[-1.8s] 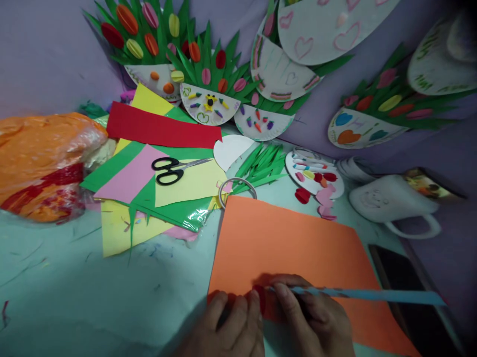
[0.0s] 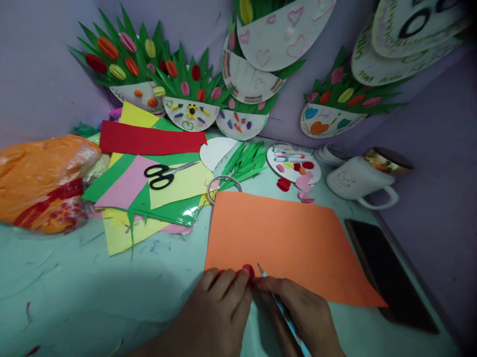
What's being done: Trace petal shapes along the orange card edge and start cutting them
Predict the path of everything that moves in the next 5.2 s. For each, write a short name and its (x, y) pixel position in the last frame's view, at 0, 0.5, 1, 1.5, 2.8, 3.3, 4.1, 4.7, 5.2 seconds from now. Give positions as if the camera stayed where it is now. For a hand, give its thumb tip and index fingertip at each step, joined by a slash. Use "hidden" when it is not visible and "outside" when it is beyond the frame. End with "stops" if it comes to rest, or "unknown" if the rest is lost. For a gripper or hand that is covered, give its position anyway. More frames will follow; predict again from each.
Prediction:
light blue patterned pencil: (286, 315) (292, 320) (293, 323) (289, 304) (283, 308) (289, 317) (324, 312) (317, 320) (317, 317)
small red petal template: (248, 273) (248, 277) (249, 280) (249, 277) (248, 276) (247, 278) (247, 275) (238, 271) (235, 271)
left hand: (251, 311)/(254, 291) (252, 261)/(255, 249) (252, 264)/(262, 250) (252, 265)/(261, 253) (249, 262)/(258, 254) (244, 258)/(255, 255) (254, 267)/(257, 247) (216, 295)/(245, 276) (212, 298)/(240, 275)
right hand: (274, 296)/(251, 288) (274, 289)/(255, 290) (267, 307)/(256, 293) (254, 277)/(258, 283) (249, 285)/(250, 288) (254, 295)/(254, 300) (296, 274)/(285, 256) (289, 269)/(280, 263) (288, 269)/(280, 263)

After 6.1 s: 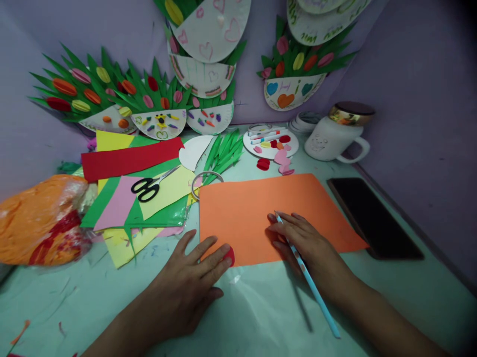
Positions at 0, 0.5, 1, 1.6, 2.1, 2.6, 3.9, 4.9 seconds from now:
light blue patterned pencil: (306, 274) (317, 274) (331, 274) (253, 296) (259, 298) (269, 297) (259, 275) (266, 218)
left hand: (212, 282)/(233, 259) (210, 278)/(235, 258) (216, 286)/(233, 264) (219, 287)/(233, 263) (218, 285)/(232, 262) (217, 285)/(232, 262) (242, 291)/(237, 269) unknown

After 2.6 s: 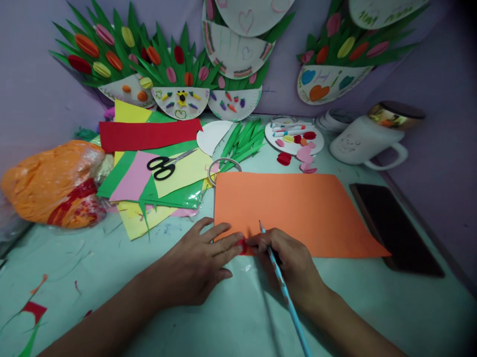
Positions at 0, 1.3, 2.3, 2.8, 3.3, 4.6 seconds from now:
light blue patterned pencil: (283, 288) (274, 266) (290, 212) (288, 212) (288, 211) (305, 225)
left hand: (228, 269)/(244, 249) (251, 278)/(247, 257) unknown
right hand: (266, 257)/(264, 259) (261, 250)/(261, 260) (242, 232)/(241, 238) (240, 233)/(239, 240) (240, 229)/(239, 238) (250, 235)/(247, 241)

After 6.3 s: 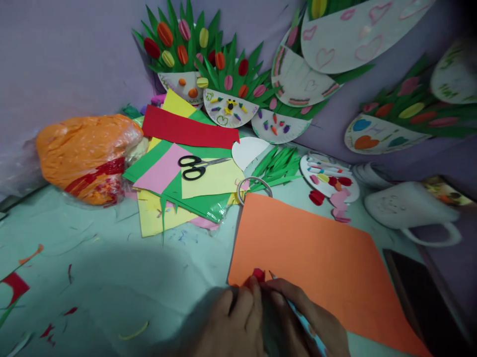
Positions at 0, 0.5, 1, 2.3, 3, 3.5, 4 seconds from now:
light blue patterned pencil: (301, 318) (308, 342) (311, 342) (301, 323) (301, 335) (305, 343) (336, 353)
left hand: (262, 332)/(264, 293) (266, 268)/(265, 260) (260, 263)/(265, 262) (263, 271)/(273, 265) (255, 263)/(267, 265) stops
right hand: (282, 299)/(262, 288) (276, 304)/(260, 291) (277, 310)/(265, 295) (262, 287)/(270, 289) (261, 302)/(262, 300) (266, 306)/(262, 308) (288, 312)/(289, 322)

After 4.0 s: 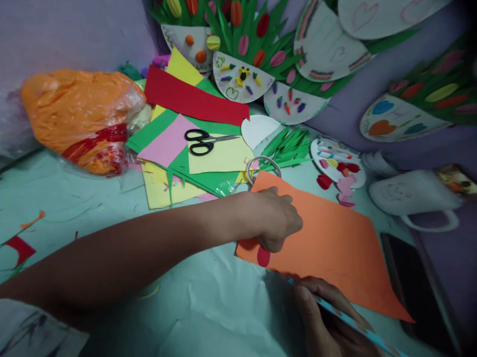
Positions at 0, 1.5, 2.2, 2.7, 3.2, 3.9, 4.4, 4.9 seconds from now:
light blue patterned pencil: (339, 314) (337, 311) (365, 335) (342, 312) (297, 306) (310, 309) (289, 306) (291, 292)
small red petal template: (263, 256) (256, 247) (257, 249) (267, 254) (265, 254) (266, 254) (265, 252) (266, 249)
left hand: (264, 240)/(274, 237) (260, 239)/(264, 224) (260, 243)/(264, 225) (272, 244)/(264, 227) (270, 243)/(264, 226) (270, 242)/(263, 226) (268, 238)/(262, 234) (262, 289)/(266, 271)
right hand: (294, 281)/(293, 289) (310, 260)/(303, 246) (298, 280)/(290, 274) (305, 267)/(298, 254) (287, 277)/(267, 267) (291, 276)/(283, 271) (290, 286)/(268, 271) (285, 277)/(272, 272)

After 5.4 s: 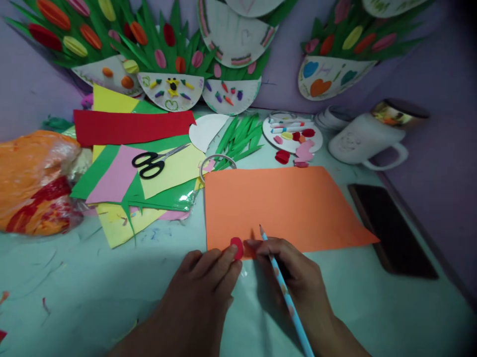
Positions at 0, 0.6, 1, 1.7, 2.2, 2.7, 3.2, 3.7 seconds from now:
light blue patterned pencil: (285, 292) (283, 315) (282, 311) (270, 287) (270, 286) (316, 294) (280, 298) (285, 297)
left hand: (224, 288)/(245, 265) (222, 289)/(238, 247) (224, 288)/(240, 248) (219, 288)/(248, 253) (222, 288)/(246, 258) (209, 301)/(243, 259) (223, 289)/(246, 262) (230, 241)/(231, 242)
right hand: (262, 259)/(256, 260) (257, 268)/(247, 267) (258, 267)/(249, 268) (257, 263)/(247, 270) (256, 261)/(250, 271) (271, 248)/(270, 249) (259, 273)/(250, 268) (263, 257)/(247, 264)

